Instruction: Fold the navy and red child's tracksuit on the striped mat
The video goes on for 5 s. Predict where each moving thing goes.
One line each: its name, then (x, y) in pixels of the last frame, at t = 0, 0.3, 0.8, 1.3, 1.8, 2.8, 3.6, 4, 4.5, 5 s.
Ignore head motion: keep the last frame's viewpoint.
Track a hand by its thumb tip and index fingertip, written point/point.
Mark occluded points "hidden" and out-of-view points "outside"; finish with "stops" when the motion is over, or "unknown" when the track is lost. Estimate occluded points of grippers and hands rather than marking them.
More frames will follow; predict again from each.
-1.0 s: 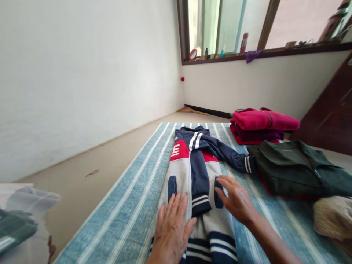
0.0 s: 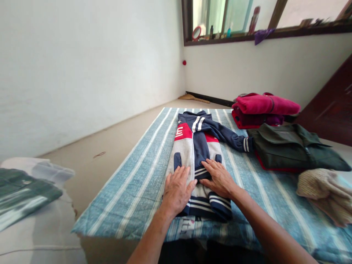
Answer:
left hand: (193, 181)/(190, 168) (195, 181)/(190, 169) (187, 192)/(189, 182) (169, 200)/(168, 188) (174, 214)/(168, 196) (173, 213)/(169, 194) (174, 214)/(170, 195) (172, 214)/(169, 194) (169, 211)/(170, 194) (169, 210)/(168, 193)
right hand: (202, 180)/(201, 162) (207, 192)/(203, 175) (224, 213)/(217, 194) (228, 212)/(219, 195) (228, 211)/(221, 195) (229, 208)/(225, 195) (230, 206)/(226, 192) (230, 208)/(224, 195) stops

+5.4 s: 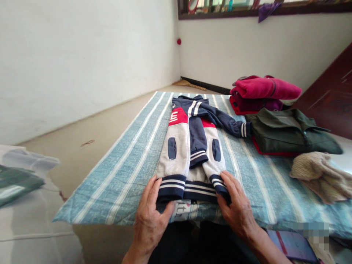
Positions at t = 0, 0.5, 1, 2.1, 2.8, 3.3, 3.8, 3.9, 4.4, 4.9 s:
left hand: (171, 197)/(160, 179) (161, 192)/(161, 177) (162, 194)/(154, 179) (160, 195)/(157, 182) (157, 195)/(163, 172) (159, 194)/(172, 176) (161, 193)/(178, 178) (163, 193)/(180, 180) (162, 194)/(183, 185) (162, 210)/(185, 191)
right hand: (223, 193)/(220, 175) (226, 194)/(220, 174) (224, 194)/(218, 176) (178, 177)/(178, 178) (179, 176)/(181, 177) (187, 178)/(188, 180) (210, 205)/(204, 181) (210, 207)/(201, 184) stops

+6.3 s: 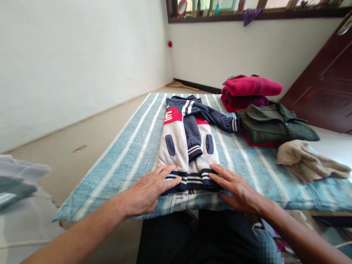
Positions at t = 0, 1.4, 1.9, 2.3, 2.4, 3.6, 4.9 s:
navy, red and grey child's tracksuit jacket: (191, 130) (188, 127) (186, 125) (184, 125) stops
left hand: (152, 197)/(183, 181) (154, 184)/(179, 180) (165, 118)/(169, 120) (166, 113)/(172, 115) (164, 112)/(171, 115) (164, 116)/(166, 119) (165, 116)/(168, 120)
right hand: (225, 191)/(208, 176) (217, 174)/(204, 174) (205, 116)/(200, 118) unknown

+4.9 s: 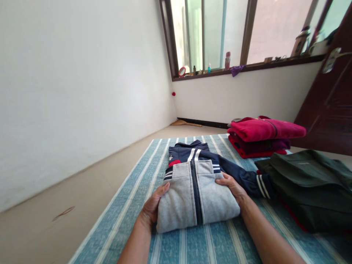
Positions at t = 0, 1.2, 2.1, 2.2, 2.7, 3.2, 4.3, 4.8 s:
navy, red and grey child's tracksuit jacket: (196, 183) (197, 183) (209, 209) stops
left hand: (173, 183)/(177, 186) (173, 190)/(177, 188) outside outside outside outside outside/(194, 261) outside/(203, 245)
right hand: (216, 183)/(212, 174) (220, 185)/(214, 174) outside outside outside outside outside outside

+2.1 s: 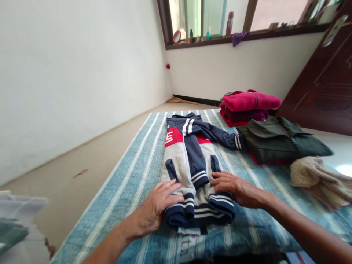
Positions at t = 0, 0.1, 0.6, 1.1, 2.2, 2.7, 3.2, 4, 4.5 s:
left hand: (168, 213)/(185, 201) (165, 216)/(185, 203) (167, 231)/(190, 219) (177, 236)/(190, 222) (177, 186)/(182, 176) (188, 189)/(189, 172) (191, 181)/(191, 169) (195, 155)/(196, 153) (188, 150)/(188, 148)
right hand: (226, 194)/(212, 196) (233, 197)/(215, 199) (237, 224)/(216, 216) (228, 222)/(215, 215) (214, 218)/(210, 199) (207, 204)/(206, 183) (207, 190)/(206, 177) (209, 159)/(205, 162) (197, 155)/(198, 155)

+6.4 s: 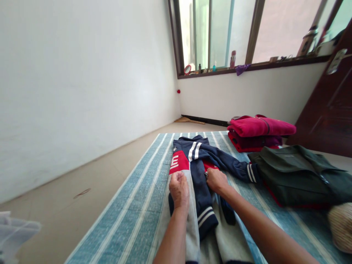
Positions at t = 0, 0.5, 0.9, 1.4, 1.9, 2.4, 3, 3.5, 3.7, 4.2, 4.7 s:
right hand: (209, 177)/(208, 177) (208, 177)/(208, 177) (210, 177)/(209, 179) (211, 175)/(210, 179) (211, 175)/(210, 179) (208, 177)/(207, 177) (209, 182)/(206, 173) (209, 181)/(208, 175) (209, 180)/(208, 176) (205, 185)/(208, 187) (207, 201)/(207, 204)

